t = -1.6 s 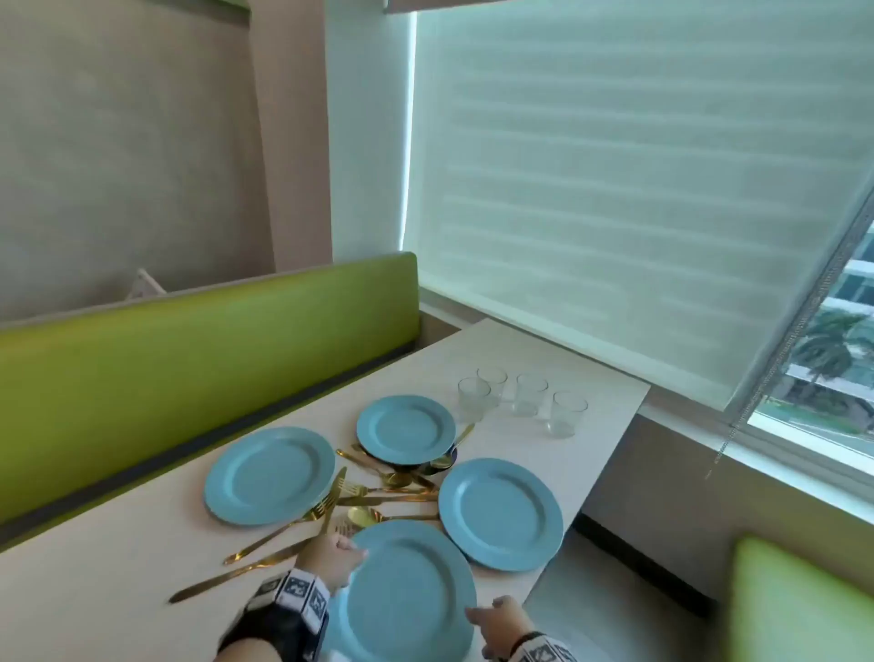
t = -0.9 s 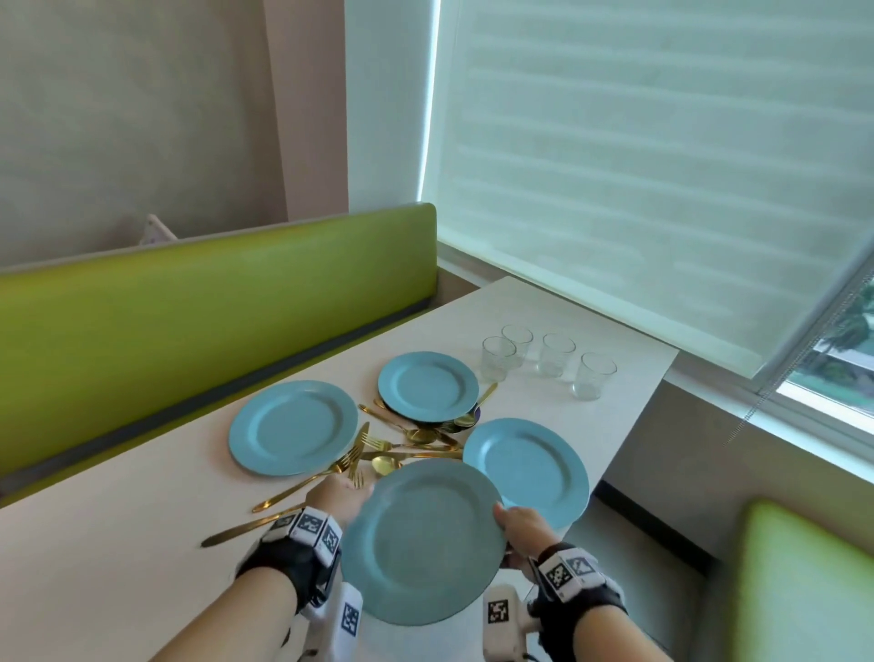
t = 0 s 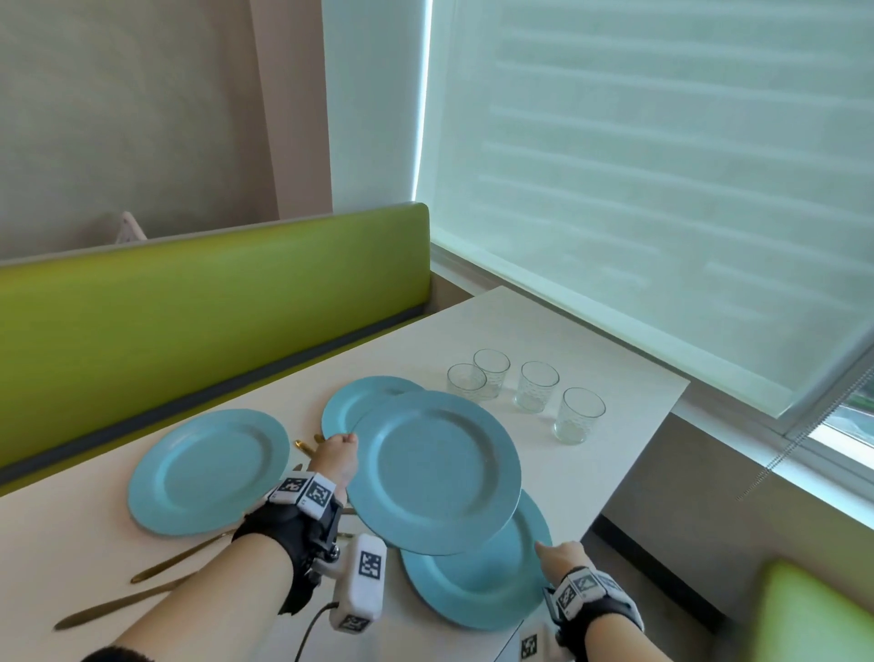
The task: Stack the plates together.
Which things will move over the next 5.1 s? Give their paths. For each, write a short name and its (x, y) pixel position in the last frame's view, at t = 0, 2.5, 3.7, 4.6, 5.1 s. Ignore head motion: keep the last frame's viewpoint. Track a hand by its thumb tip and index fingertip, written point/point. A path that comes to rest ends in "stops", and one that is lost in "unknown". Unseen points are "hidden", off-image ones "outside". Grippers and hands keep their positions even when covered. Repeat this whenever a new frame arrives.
light blue plate: (433, 471) (350, 454) (311, 412) (323, 396) (337, 391)
light blue plate: (209, 471) (209, 464) (291, 404) hidden hidden
light blue plate: (369, 410) (369, 410) hidden (400, 430) (399, 383)
left hand: (351, 431)/(357, 443) (154, 501)/(168, 508) (204, 401)/(218, 406) (241, 379)/(259, 394) (252, 374)/(271, 391)
right hand: (531, 541)/(558, 558) (415, 418)/(406, 428) (388, 374)/(389, 385) (422, 424)/(438, 430) (419, 362)/(409, 380)

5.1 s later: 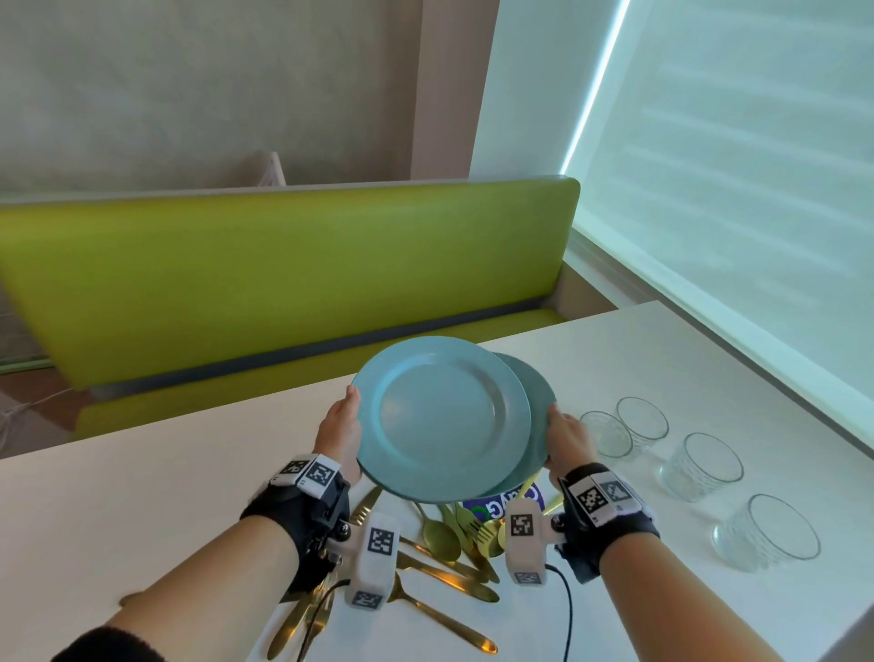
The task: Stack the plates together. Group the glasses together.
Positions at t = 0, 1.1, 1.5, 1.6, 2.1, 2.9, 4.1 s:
light blue plate: (441, 418) (138, 567) (66, 595) (67, 596) (62, 572) (45, 552) hidden
left hand: (350, 378)/(367, 396) outside outside outside outside outside (489, 421)/(487, 409)
right hand: (549, 404)/(531, 425) (180, 533)/(198, 562) (87, 562)/(120, 592) (90, 559)/(124, 590) (92, 535)/(134, 557) (55, 516)/(110, 540) (574, 463)/(620, 452)

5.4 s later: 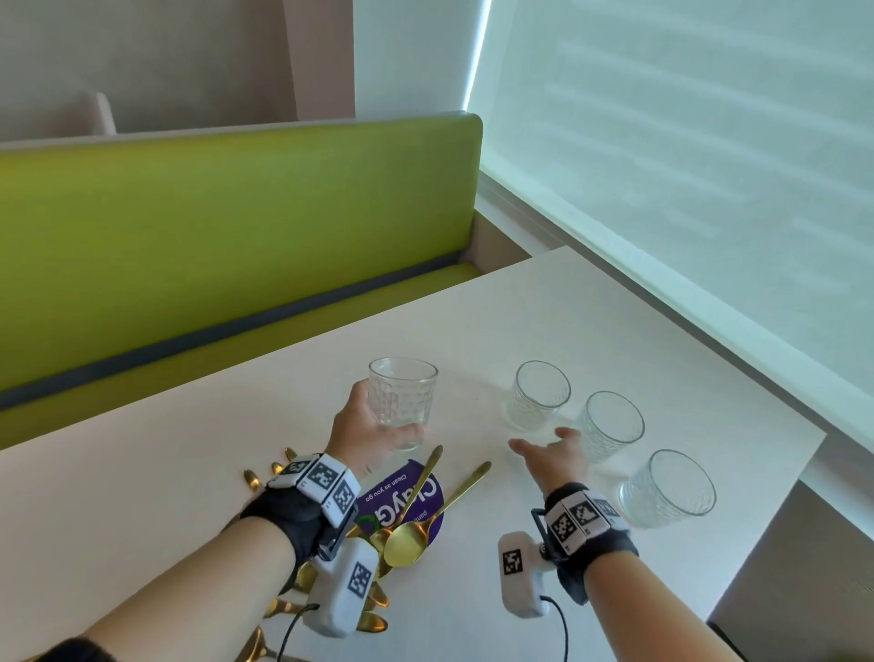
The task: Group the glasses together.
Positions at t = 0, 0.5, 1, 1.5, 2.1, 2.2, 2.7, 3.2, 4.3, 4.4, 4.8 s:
clear drinking glass: (402, 400) (369, 407) (232, 519) outside outside outside outside outside stops
clear drinking glass: (535, 396) (538, 390) (424, 461) outside outside outside outside outside stops
left hand: (425, 428)/(390, 388) (397, 434)/(359, 394) (271, 570)/(238, 490) outside outside outside outside unknown
right hand: (512, 439)/(553, 429) (509, 401)/(558, 392) (394, 496)/(438, 443) outside outside outside outside outside (652, 552)/(689, 533) (660, 551)/(706, 534) (655, 536)/(719, 514)

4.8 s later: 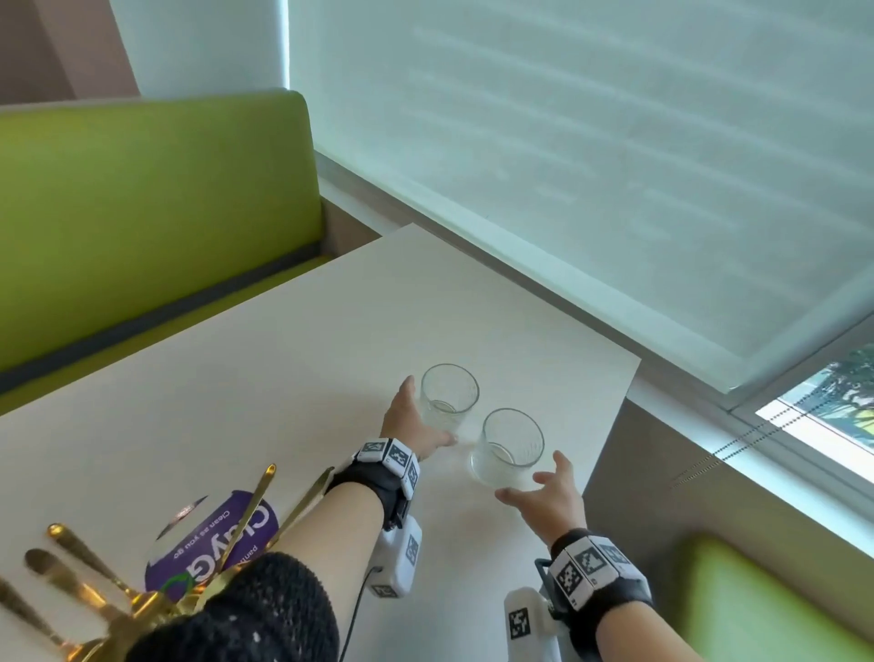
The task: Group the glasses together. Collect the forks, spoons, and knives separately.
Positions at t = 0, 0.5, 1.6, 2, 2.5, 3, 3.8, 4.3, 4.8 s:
clear drinking glass: (447, 399) (433, 410) outside hidden hidden hidden hidden hidden hidden
clear drinking glass: (507, 448) (506, 442) outside hidden hidden hidden hidden hidden hidden
left hand: (457, 436)/(408, 378) (448, 444)/(419, 395) unknown
right hand: (502, 493)/(557, 454) (471, 467)/(518, 435) outside unknown

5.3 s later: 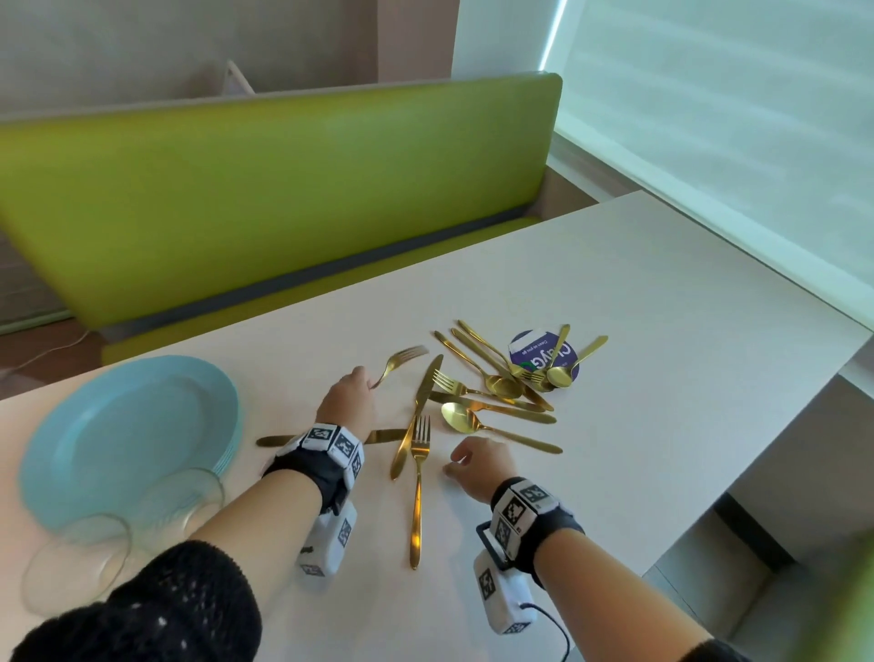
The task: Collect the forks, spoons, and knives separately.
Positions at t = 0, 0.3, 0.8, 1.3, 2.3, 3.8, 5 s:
gold fork: (377, 379) (370, 381) (381, 395) (413, 396) (382, 377) (403, 375) (380, 334)
gold fork: (418, 489) (417, 491) (418, 429) (409, 408) hidden hidden hidden
gold fork: (478, 394) (478, 394) (478, 394) (478, 393) (477, 391) (416, 367) hidden
gold fork: (503, 359) (503, 359) (503, 359) (503, 359) (503, 359) (503, 359) (458, 337)
left hand: (365, 383)/(364, 382) (365, 387)/(368, 386) (378, 399)/(387, 389) (410, 409)/(426, 400) (381, 374)/(392, 367) (403, 378)/(417, 372) (384, 327)/(381, 334)
right hand: (445, 460)/(453, 454) (411, 473)/(423, 474) (412, 416)/(425, 430) (410, 394)/(423, 403) (480, 383)/(479, 382) (408, 358)/(422, 370) (464, 325)/(463, 330)

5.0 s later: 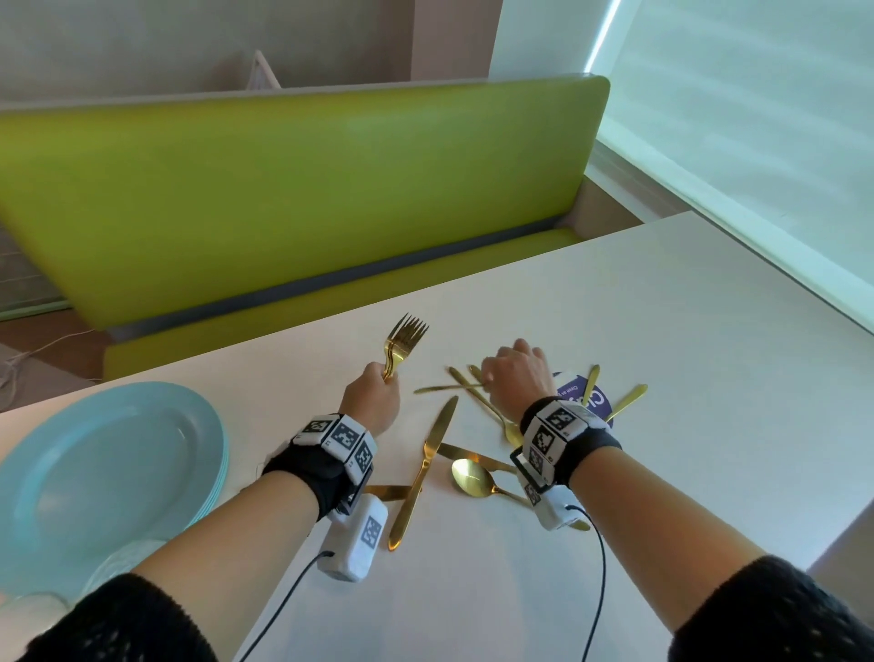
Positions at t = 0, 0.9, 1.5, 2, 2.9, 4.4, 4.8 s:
gold fork: (389, 371) (439, 469) (460, 408) (459, 405) (449, 400) (397, 421) (394, 414)
gold fork: (478, 385) (458, 435) hidden hidden hidden hidden hidden
gold spoon: (587, 390) (587, 390) (584, 398) (581, 404) (535, 363) (400, 408) (400, 400)
left hand: (394, 369)/(390, 373) (457, 444)/(474, 446) (454, 410)/(473, 401) (459, 405)/(474, 399) (455, 392)/(465, 397) (407, 404)/(415, 413) (402, 399)/(409, 402)
right hand: (486, 372)/(484, 375) (461, 413)/(456, 420) (537, 372)/(530, 367) (596, 393)/(578, 393) (537, 363)/(538, 363) (492, 408)/(499, 407) (507, 411)/(505, 408)

